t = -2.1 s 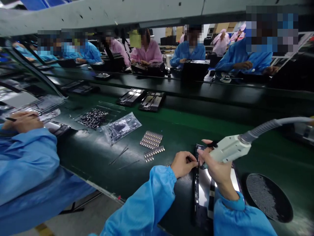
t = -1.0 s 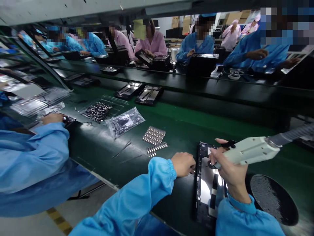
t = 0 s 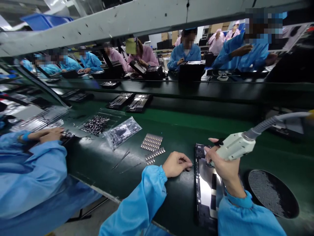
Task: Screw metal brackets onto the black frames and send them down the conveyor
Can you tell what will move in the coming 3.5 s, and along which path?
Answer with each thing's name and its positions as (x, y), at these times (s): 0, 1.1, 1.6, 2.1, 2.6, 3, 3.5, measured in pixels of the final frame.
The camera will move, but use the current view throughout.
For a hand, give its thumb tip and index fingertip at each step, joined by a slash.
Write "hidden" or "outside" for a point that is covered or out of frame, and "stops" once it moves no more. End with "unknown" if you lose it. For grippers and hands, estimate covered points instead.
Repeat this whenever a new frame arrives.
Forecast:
white electric screwdriver: (234, 147) (228, 148) (219, 149) (227, 155) outside (310, 180) hidden
black frame with silver panels: (211, 190) (214, 187) (216, 190) (209, 185) (217, 189) (215, 188) (220, 195)
left hand: (193, 165)/(191, 165) (196, 162)/(200, 165) (194, 161)/(198, 162) (197, 161)/(194, 159) (203, 163)/(193, 167) (199, 160)/(192, 163) (204, 166)/(199, 148)
right hand: (206, 146)/(210, 141) (199, 148)/(204, 141) (194, 149)/(197, 145) (203, 153)/(205, 149) (268, 165)/(278, 162) (263, 164)/(272, 163) unknown

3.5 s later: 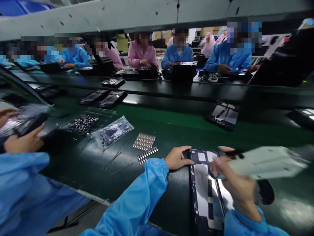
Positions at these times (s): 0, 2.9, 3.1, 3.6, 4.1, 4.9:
white electric screwdriver: hidden hidden (241, 160) (262, 185) (267, 195) (285, 170)
black frame with silver panels: (210, 190) (152, 105) stops
black frame with silver panels: (223, 115) (202, 110) (205, 130) (197, 189) (204, 186) (199, 182)
left hand: (196, 163)/(192, 147) (189, 116)/(194, 112) (192, 137)/(202, 132) (186, 225)/(184, 188) (195, 226)/(189, 186) (165, 168)/(162, 163)

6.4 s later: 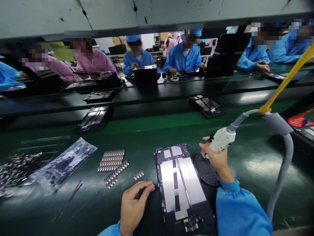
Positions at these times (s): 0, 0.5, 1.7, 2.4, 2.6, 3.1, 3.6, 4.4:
white electric screwdriver: (221, 141) (216, 161) (167, 154) (224, 138) (216, 138) (211, 140) (169, 143) (166, 144)
left hand: (152, 185)/(154, 186) (160, 175)/(159, 178) (145, 168)/(148, 170) (140, 181)/(139, 180) (138, 177)/(138, 181) (138, 175)/(138, 174) (147, 173)/(148, 174) (140, 174)/(144, 169)
right hand: (201, 143)/(204, 139) (191, 157)/(196, 145) (146, 164)/(150, 158) (198, 142)/(203, 137) (194, 141)/(199, 136) (192, 143)/(196, 138) (151, 155)/(155, 147) (146, 155)/(152, 148)

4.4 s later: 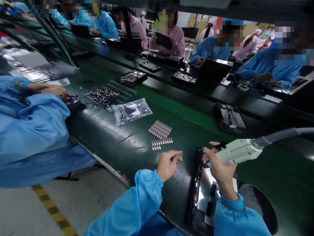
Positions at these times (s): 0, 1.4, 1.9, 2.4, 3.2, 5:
white electric screwdriver: (237, 152) (285, 192) hidden hidden outside hidden
black frame with silver panels: (210, 195) (197, 114) (194, 97) stops
black frame with silver panels: (232, 119) (232, 119) (238, 111) (244, 109) (242, 190) (220, 190)
left hand: (178, 155)/(184, 154) (191, 132)/(191, 132) (198, 125)/(202, 122) (206, 117)/(209, 114) outside/(220, 204) (202, 165)/(199, 166)
right hand: (205, 147)/(211, 144) (240, 174)/(243, 175) unknown

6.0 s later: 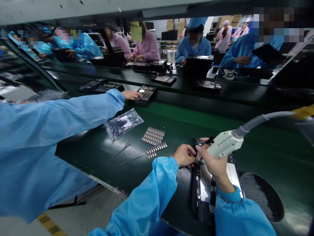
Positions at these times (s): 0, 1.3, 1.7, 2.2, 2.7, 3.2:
white electric screwdriver: (224, 145) outside (301, 172) (289, 169) (230, 140) (223, 139)
left hand: (198, 161)/(196, 156) (176, 160)/(173, 157) (175, 163)/(172, 162) (179, 161)/(175, 161) (188, 172)/(190, 173) (186, 167)/(189, 168)
right hand: (197, 145)/(202, 140) (274, 166)/(287, 167) (257, 158)/(264, 156) (255, 159)/(261, 157) (203, 142)/(207, 137) (197, 140)/(201, 136)

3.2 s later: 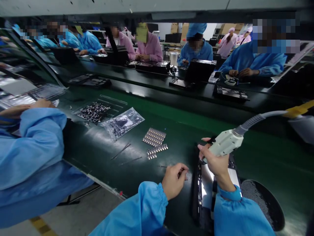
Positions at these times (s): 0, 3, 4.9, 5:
white electric screwdriver: (225, 144) (260, 179) hidden outside
black frame with silver panels: hidden outside (237, 196) (232, 195)
left hand: (186, 171)/(189, 171) (207, 144)/(222, 141) (196, 172)/(194, 173) (196, 168)/(195, 169)
right hand: (199, 143)/(203, 140) (244, 178)/(241, 170) unknown

